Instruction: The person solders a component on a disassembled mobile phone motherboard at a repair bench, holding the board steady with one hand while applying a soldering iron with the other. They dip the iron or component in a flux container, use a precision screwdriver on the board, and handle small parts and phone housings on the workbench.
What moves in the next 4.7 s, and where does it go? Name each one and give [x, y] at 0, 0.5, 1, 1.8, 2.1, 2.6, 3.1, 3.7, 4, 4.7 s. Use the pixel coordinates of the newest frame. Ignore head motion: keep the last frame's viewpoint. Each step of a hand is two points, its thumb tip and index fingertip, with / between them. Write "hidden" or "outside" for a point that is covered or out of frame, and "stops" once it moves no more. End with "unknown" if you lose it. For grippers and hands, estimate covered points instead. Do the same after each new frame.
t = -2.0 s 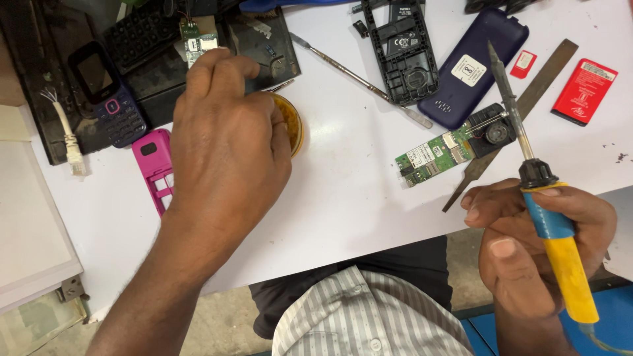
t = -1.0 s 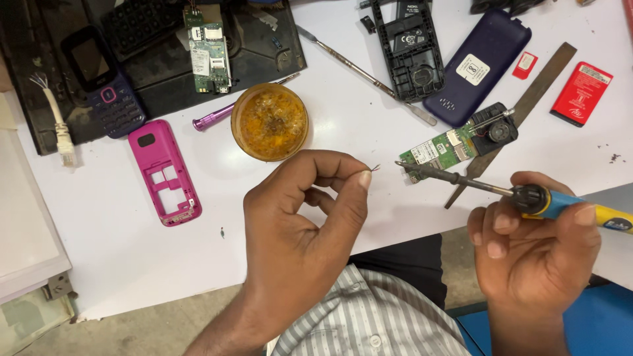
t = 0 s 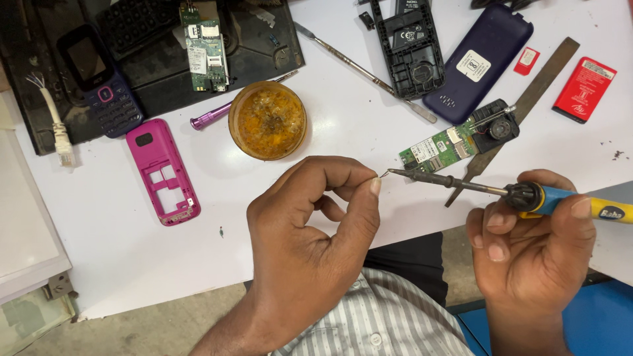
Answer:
blue and yellow soldering iron: [523, 196] [524, 198] [524, 199] [522, 201] [532, 200] [526, 203] [528, 203] [529, 203] [527, 204] [579, 184]
tiny component with thin wires: [382, 176] [383, 177] [383, 178] [383, 182] [385, 191] [388, 192] [388, 193] [385, 189] [383, 186] [417, 212]
left hand: [372, 189]/[365, 183] [376, 190]/[367, 184] [375, 191]/[366, 189] [374, 198]/[367, 194] [369, 195]/[373, 198] [370, 192]/[376, 197] [370, 193]/[376, 197] [369, 191]/[374, 196] [372, 192]/[372, 198] [404, 217]/[401, 220]
right hand: [591, 207]/[531, 197] [591, 210]/[532, 197] [592, 209]/[533, 199] [593, 212]/[532, 201] [597, 209]/[533, 201] [591, 211]/[529, 200] [593, 211]/[529, 202] [595, 211]/[532, 202] [595, 211]/[531, 202] [632, 245]/[564, 196]

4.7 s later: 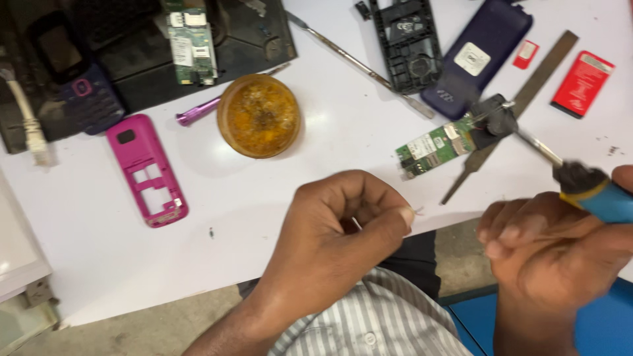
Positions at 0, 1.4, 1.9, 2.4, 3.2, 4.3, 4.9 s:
blue and yellow soldering iron: [580, 180] [579, 191] [572, 184] [582, 184] [564, 186] [542, 184] [582, 204]
tiny component with thin wires: [415, 212] [480, 257] [484, 244] [483, 245] [478, 257] [474, 257] [446, 216]
left hand: [402, 217]/[400, 219] [469, 262]/[463, 265] [469, 250]/[465, 252] [467, 251]/[463, 255] [462, 263]/[456, 266] [461, 269]/[452, 265] [434, 224]/[425, 217]
right hand: outside/[564, 193] [504, 252]/[575, 227] [485, 256]/[566, 227] [495, 254]/[575, 224] [497, 258]/[570, 231] [488, 250]/[552, 218] outside/[599, 201]

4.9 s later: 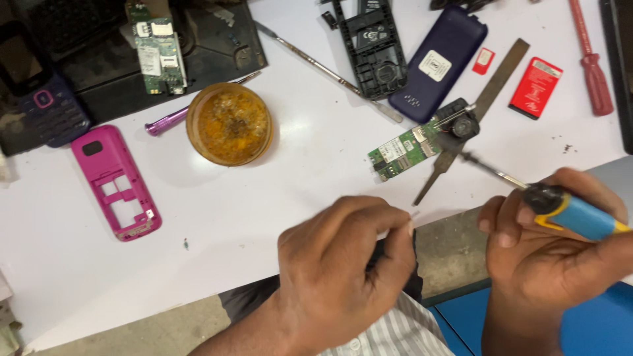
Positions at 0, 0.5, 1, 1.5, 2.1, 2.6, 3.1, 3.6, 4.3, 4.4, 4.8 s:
blue and yellow soldering iron: [544, 199] [493, 240] [492, 258] [484, 268] [485, 270] [484, 274] [481, 278] [485, 280] [477, 284] [472, 287] [464, 292]
tiny component with thin wires: [413, 215] [356, 202] [358, 198] stops
left hand: [403, 223]/[394, 217] [349, 210]/[341, 214] [345, 202]/[339, 204] stops
right hand: outside/[558, 195] [537, 248]/[514, 235] [526, 286]/[521, 250] [502, 303]/[514, 274] [502, 302]/[511, 280] [501, 308]/[504, 290] [491, 313]/[491, 308] [488, 307]/[497, 305] [482, 326]/[482, 317] [477, 325]/[476, 320] [462, 321]/[466, 312]

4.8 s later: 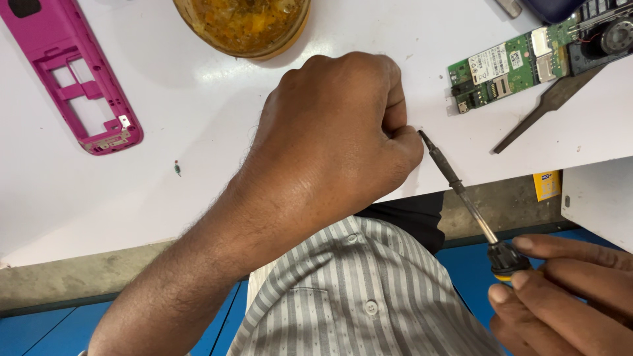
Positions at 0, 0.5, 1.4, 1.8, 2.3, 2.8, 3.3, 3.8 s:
blue and yellow soldering iron: [507, 260] [508, 263] [504, 265] [539, 232] [609, 269] outside outside outside
tiny component with thin wires: [418, 133] [417, 132] [419, 133] [420, 133] [420, 130] [415, 136] [416, 133] [394, 131]
left hand: [398, 137]/[382, 135] [398, 135]/[384, 133] [400, 137]/[382, 138] [392, 137]/[376, 141] [401, 138]/[382, 141] [398, 140]/[396, 119] [400, 146]/[399, 141] [385, 143]/[378, 129]
right hand: [496, 291]/[504, 283] [494, 304]/[490, 297] [499, 311]/[503, 300] [494, 289]/[498, 271] [552, 297]/[562, 286] outside outside outside

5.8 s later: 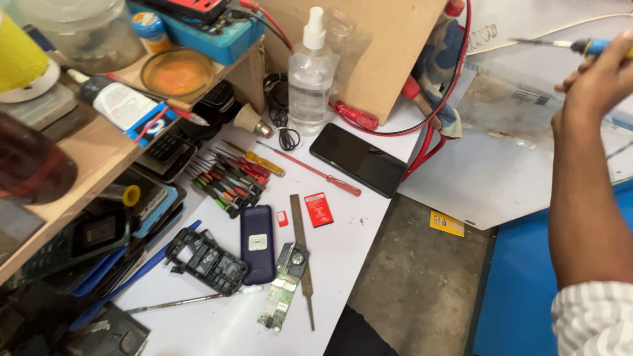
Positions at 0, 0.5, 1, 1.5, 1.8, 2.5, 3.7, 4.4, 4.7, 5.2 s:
blue and yellow soldering iron: [582, 46] [534, 14] [511, 26] hidden hidden hidden hidden hidden hidden hidden
right hand: outside/[598, 28] outside [527, 10]/[504, 35] outside/[306, 341] outside outside outside outside outside outside

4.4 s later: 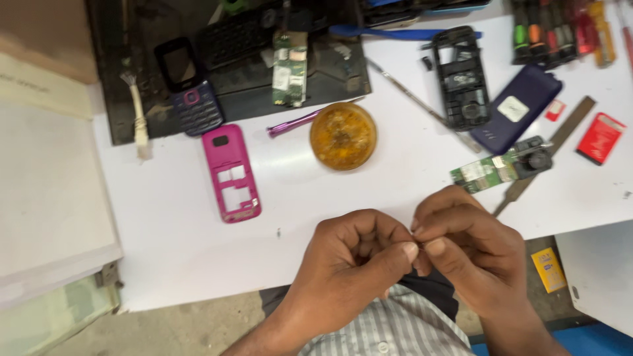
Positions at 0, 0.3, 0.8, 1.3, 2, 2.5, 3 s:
tiny component with thin wires: [416, 240] hidden hidden hidden hidden hidden [352, 189]
round container of amber flux: [343, 136] [343, 136] [343, 136] [399, 75] [543, 3] [518, 9] [518, 9]
left hand: [409, 248]/[409, 254] [321, 239]/[323, 237] [202, 220]/[207, 221] [209, 215]/[212, 212] [214, 214]/[216, 211] [244, 206]/[246, 203] [344, 197]/[347, 194]
right hand: [437, 239]/[423, 231] [409, 224]/[409, 205] [334, 183]/[356, 97] [382, 113]/[429, 26] [524, 42]/outside [472, 101]/[519, 63] [355, 199]/[351, 176]

